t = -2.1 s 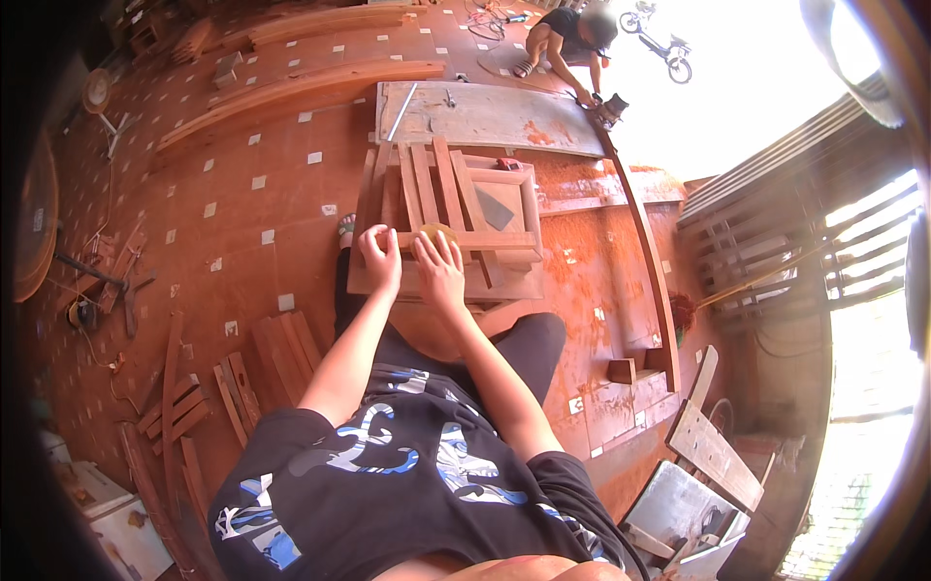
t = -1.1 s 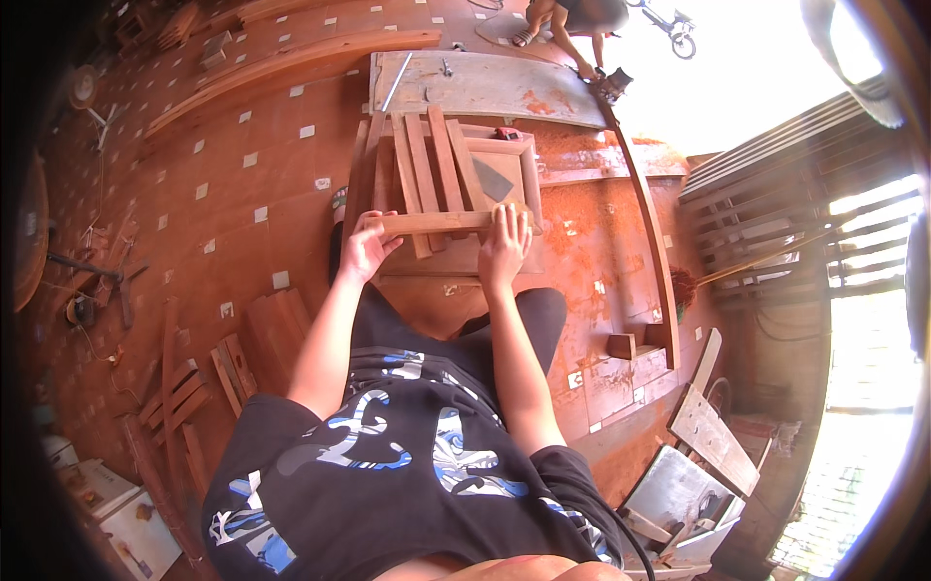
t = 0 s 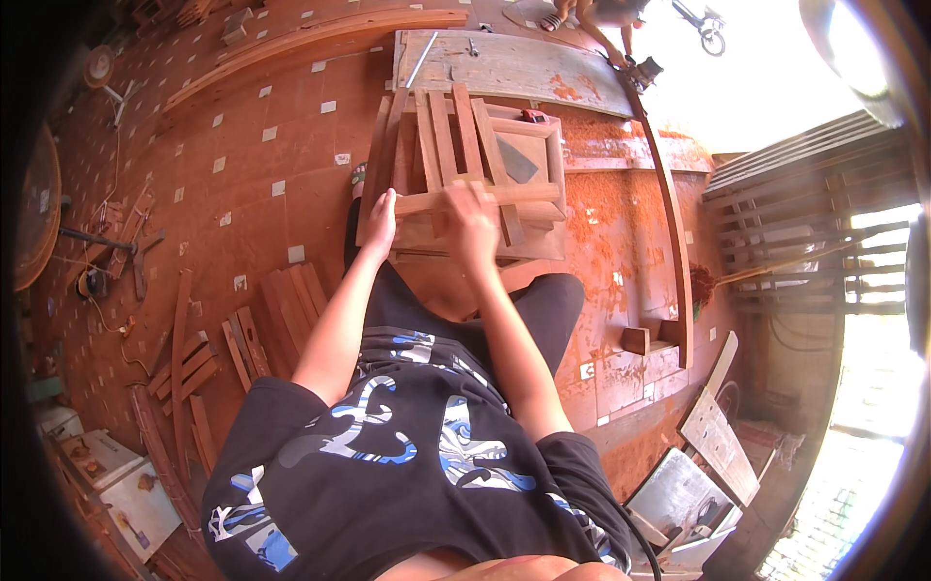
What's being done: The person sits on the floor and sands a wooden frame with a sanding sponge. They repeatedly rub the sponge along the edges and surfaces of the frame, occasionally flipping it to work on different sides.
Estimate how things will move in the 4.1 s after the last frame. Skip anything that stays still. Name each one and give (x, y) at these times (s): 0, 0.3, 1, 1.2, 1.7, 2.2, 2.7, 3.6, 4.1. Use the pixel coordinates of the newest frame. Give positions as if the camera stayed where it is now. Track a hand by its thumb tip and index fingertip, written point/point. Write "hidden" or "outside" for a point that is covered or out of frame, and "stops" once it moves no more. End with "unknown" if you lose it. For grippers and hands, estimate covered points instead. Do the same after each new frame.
round yellow sanding pad: (467, 186) (510, 192) (503, 191) (481, 193) (565, 214) (457, 199) (479, 199) (566, 215) (561, 203)
right hand: (454, 212)/(450, 187) (498, 212)/(503, 184) (498, 207)/(491, 188) (474, 214)/(468, 190) (551, 225)/(558, 205) (451, 231)/(442, 204) (469, 227)/(465, 197) (564, 229)/(571, 217) (552, 229)/(563, 207)

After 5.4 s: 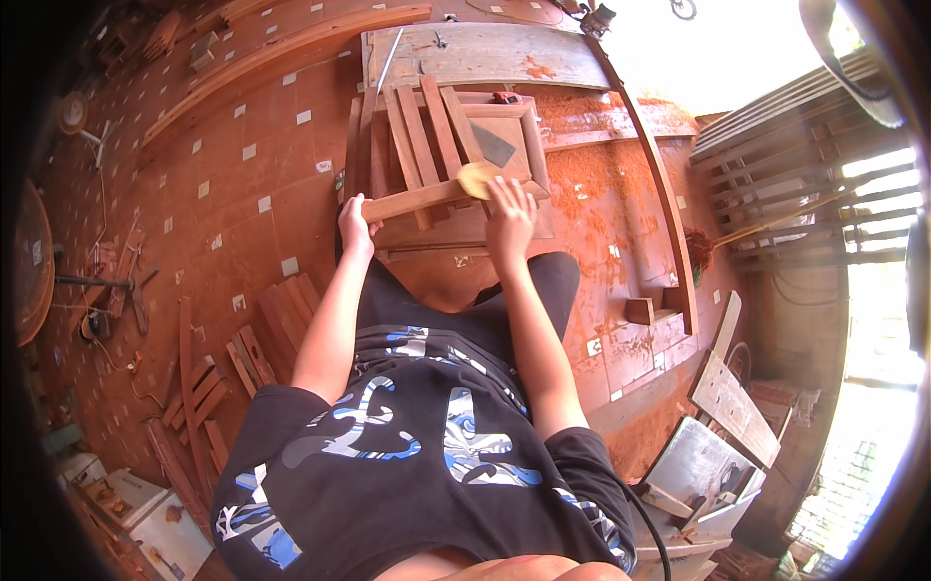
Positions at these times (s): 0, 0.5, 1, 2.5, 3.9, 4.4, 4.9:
short wooden slat: (432, 195) (445, 191) (443, 188) (462, 201) (470, 199) stops
round yellow sanding pad: (480, 180) (407, 203) (521, 189) (532, 186) (499, 190) (546, 184) (465, 191)
left hand: (357, 193)/(370, 201) (349, 191)/(369, 203) (351, 187)/(370, 198) (393, 194)/(403, 207) (383, 196)/(402, 209) stops
right hand: (502, 207)/(491, 183) (420, 230)/(415, 204) (509, 217)/(521, 192) (520, 202)/(529, 173) (487, 211)/(487, 177) (534, 201)/(543, 174) (460, 215)/(453, 184)

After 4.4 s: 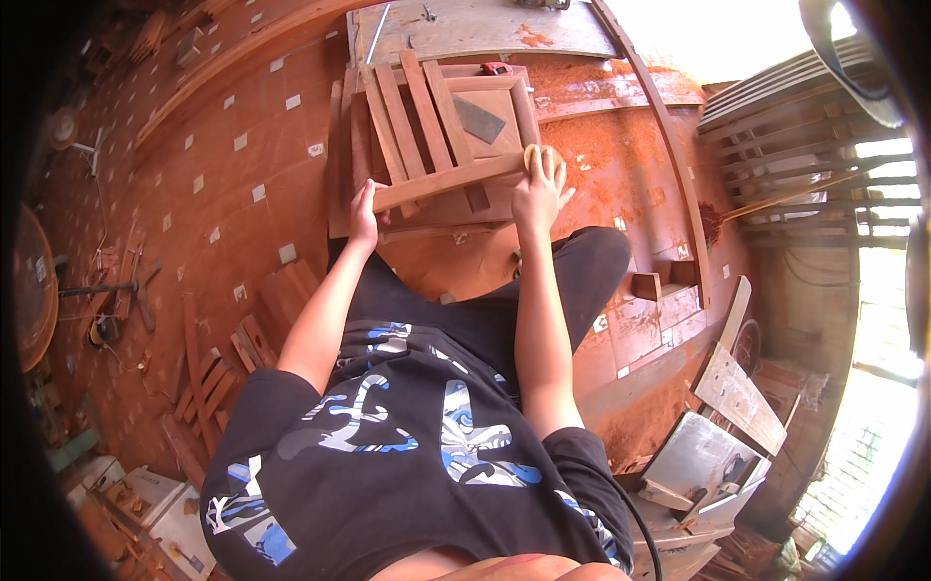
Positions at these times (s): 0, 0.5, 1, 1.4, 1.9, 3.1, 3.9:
round yellow sanding pad: (538, 158) (451, 170) (399, 191) (481, 166) (518, 154) (515, 157) (480, 163)
left hand: (366, 179)/(387, 190) (367, 183)/(387, 196) (365, 181)/(381, 186) (370, 182)/(387, 196) (372, 180)/(390, 195) (372, 172)/(378, 175) (409, 155)/(398, 142)
right hand: (526, 177)/(535, 148) (447, 196)/(437, 164) (400, 225)/(378, 201) (472, 195)/(468, 158) (507, 176)/(511, 147) (504, 174)/(512, 150) (460, 177)/(483, 172)

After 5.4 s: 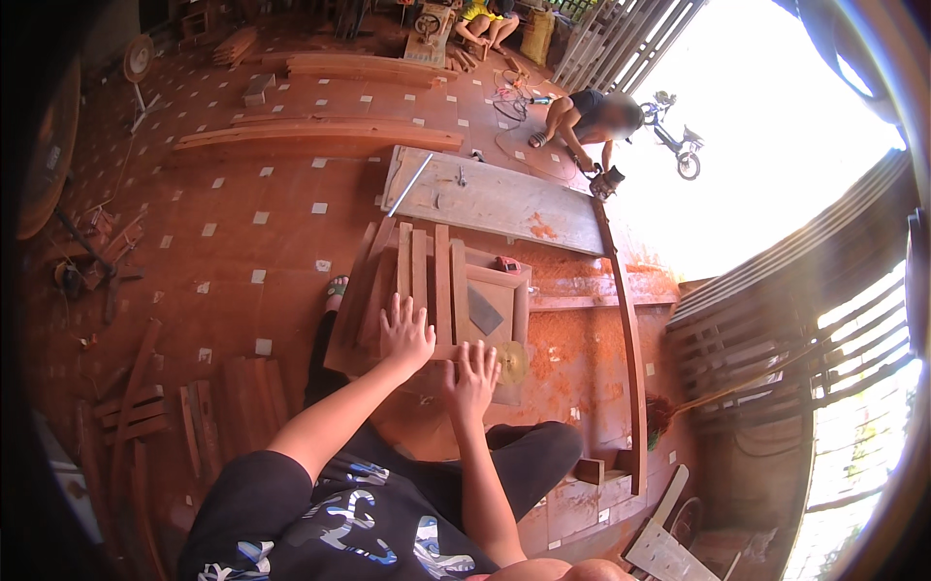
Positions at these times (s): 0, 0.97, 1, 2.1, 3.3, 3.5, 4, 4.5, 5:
round yellow sanding pad: (505, 359) (507, 360) (508, 360) (466, 349) (497, 345) (491, 349) (496, 347) (490, 348) (462, 356)
left hand: (429, 329)/(420, 309) (427, 334)/(418, 313) (427, 334)/(419, 313) (430, 329)/(436, 304) stops
right hand: (454, 362)/(469, 344) (481, 377)/(486, 347) (482, 377)/(487, 347) (442, 355)/(459, 333) (480, 338)/(501, 326) (471, 341)/(491, 330) (478, 341)/(500, 331) (469, 343)/(491, 330) (436, 354)/(459, 333)

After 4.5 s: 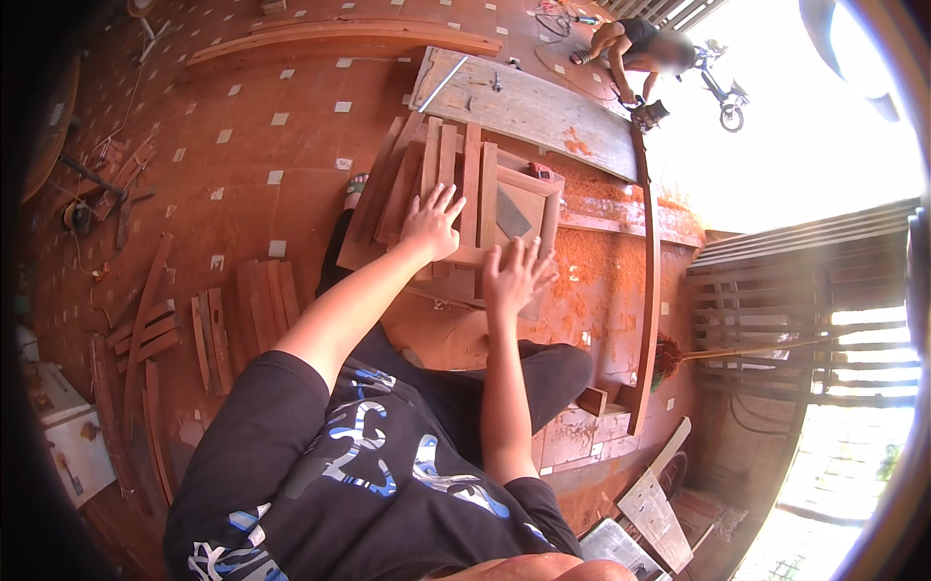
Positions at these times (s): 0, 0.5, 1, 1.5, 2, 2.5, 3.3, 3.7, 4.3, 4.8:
round yellow sanding pad: (515, 257) (485, 262) (485, 261) (489, 263) (493, 259) (485, 263) (532, 263) stops
right hand: (493, 249)/(518, 238) (458, 258)/(484, 237) (465, 256)/(491, 238) (470, 258)/(495, 241) (507, 251)/(523, 240) (468, 252)/(487, 235) (527, 254)/(545, 248) stops

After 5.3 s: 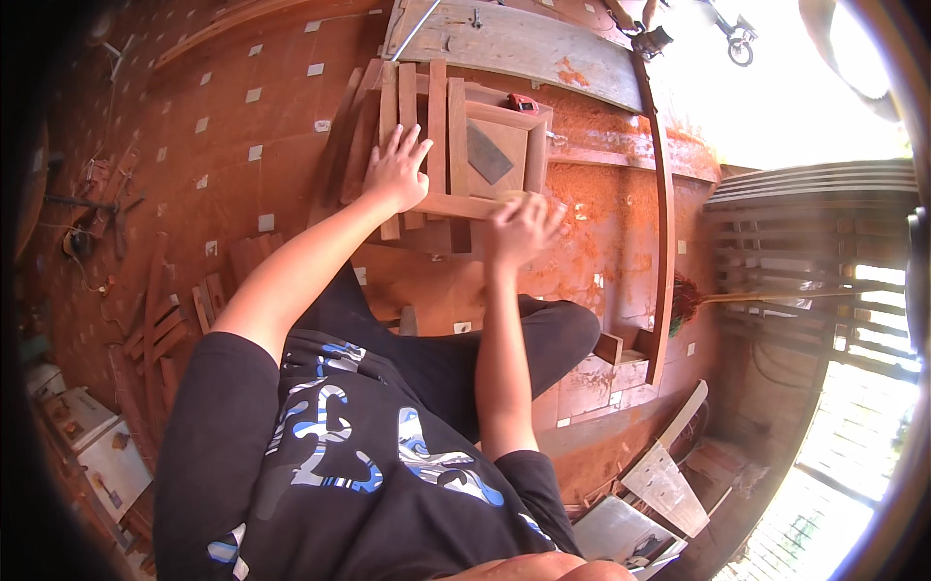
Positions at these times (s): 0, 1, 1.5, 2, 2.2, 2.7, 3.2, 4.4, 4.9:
short wooden slat: (449, 205) (441, 201) (440, 191) (442, 200) (442, 199) (431, 200) (441, 191) (441, 204) (438, 198)
round yellow sanding pad: (519, 211) (448, 194) (522, 203) (467, 188) (510, 190) (501, 185) (430, 191) (508, 148) (442, 185)
left hand: (415, 173)/(426, 140) (411, 167)/(427, 140) (384, 147)/(386, 136) (367, 182)/(367, 198) (370, 177)/(368, 192) (367, 177)/(365, 194) (366, 210)/(369, 227) (374, 218)/(379, 237) (377, 210)/(385, 235)
right hand: (511, 200)/(528, 191) (456, 192)/(472, 177) (525, 198)/(539, 188) (466, 188)/(478, 172) (501, 185)/(515, 173) (496, 181)/(517, 168) (404, 180)/(426, 175) (492, 124)/(529, 122) (415, 170)/(466, 155)

